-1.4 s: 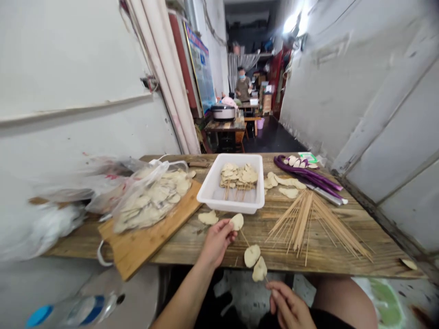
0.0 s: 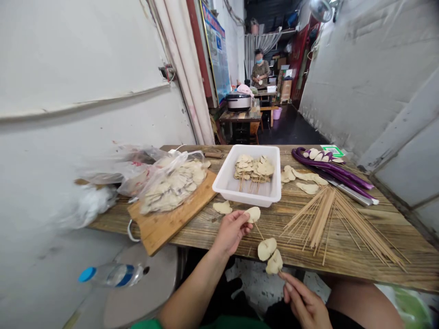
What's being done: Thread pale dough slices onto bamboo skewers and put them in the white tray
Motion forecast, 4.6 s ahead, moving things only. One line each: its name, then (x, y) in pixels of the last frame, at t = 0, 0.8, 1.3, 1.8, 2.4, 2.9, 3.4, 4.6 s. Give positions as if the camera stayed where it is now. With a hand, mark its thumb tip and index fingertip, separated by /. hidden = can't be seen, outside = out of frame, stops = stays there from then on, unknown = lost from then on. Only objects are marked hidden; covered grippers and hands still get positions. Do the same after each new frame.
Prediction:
bamboo skewer with dough slices: (270, 255) (272, 252) (274, 252) (275, 250) (264, 249) (264, 248) (262, 246) (260, 238)
oval pale dough slice: (252, 215) (256, 215) (258, 214) (261, 215) (250, 219) (249, 221) (248, 221) (250, 224)
left hand: (252, 214)/(250, 216) (256, 214)/(255, 216) (257, 214)/(257, 215) (260, 216)/(259, 217) (244, 219)/(245, 216) (245, 235)/(252, 220) (243, 235)/(252, 221) (226, 220)/(229, 207)
right hand: (287, 287)/(278, 273) (289, 284)/(280, 271) (293, 286)/(282, 273) (291, 281)/(281, 269) (282, 275)/(271, 268) (288, 283)/(272, 263) (289, 282)/(272, 261) (285, 273)/(270, 252)

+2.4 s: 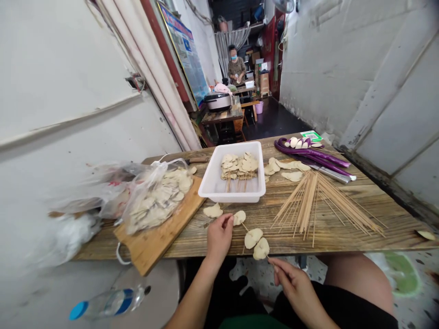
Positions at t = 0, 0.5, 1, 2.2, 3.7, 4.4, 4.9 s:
bamboo skewer with dough slices: (257, 243) (257, 243) (256, 241) (252, 234) (264, 234) (265, 242) (265, 242)
oval pale dough slice: (239, 218) (239, 220) (238, 219) (241, 222) (253, 221) (252, 229) (252, 229)
triangular pale dough slice: (217, 210) (217, 210) (217, 210) (216, 211) (232, 215) stops
left hand: (233, 218)/(234, 215) (237, 234)/(242, 218) (235, 234)/(241, 219) (216, 223)/(218, 209) (229, 216)/(228, 210) (230, 216)/(236, 212) (218, 211)/(224, 205)
right hand: (275, 265)/(266, 260) (283, 271)/(266, 255) (283, 270)/(266, 253) (279, 262)/(264, 245) (290, 266)/(277, 248) (294, 275)/(280, 257) (293, 274)/(280, 255)

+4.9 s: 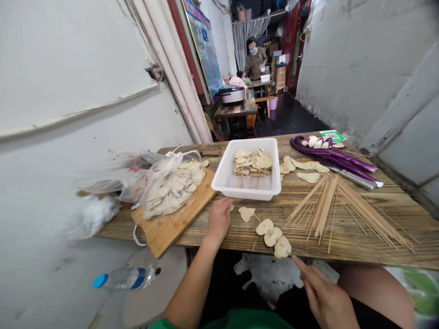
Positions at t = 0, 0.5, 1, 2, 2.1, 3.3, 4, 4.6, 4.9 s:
bamboo skewer with dough slices: (277, 241) (273, 241) (255, 241) (251, 239) (251, 238) (248, 236) (251, 236) (252, 240) (254, 240)
oval pale dough slice: (264, 227) (259, 227) (243, 229) (239, 228) (239, 228) (237, 224) (239, 223) (242, 229) (244, 229)
oblong pale dough slice: (230, 207) (224, 207) (222, 211) (221, 211) (221, 211) (227, 209) (220, 213) (216, 217) (214, 217)
left hand: (230, 205)/(236, 200) (221, 205)/(222, 201) (226, 211)/(225, 209) (225, 213)/(224, 209) (225, 214)/(225, 209) (226, 211)/(223, 207) stops
right hand: (306, 277)/(292, 257) (301, 276)/(287, 256) (285, 270)/(269, 254) (279, 267)/(264, 251) (279, 266)/(264, 251) (276, 266)/(260, 250) (278, 268)/(265, 251) (276, 268)/(267, 259) (277, 269)/(269, 258)

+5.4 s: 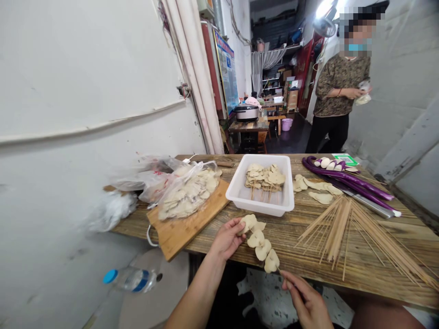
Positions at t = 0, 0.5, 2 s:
bamboo skewer with dough slices: (265, 252) (265, 250) (256, 247)
left hand: (246, 223)/(244, 221) (246, 221)/(244, 220) (240, 242)/(243, 224)
right hand: (288, 285)/(280, 274) (289, 284)/(280, 271) (278, 279)/(265, 263)

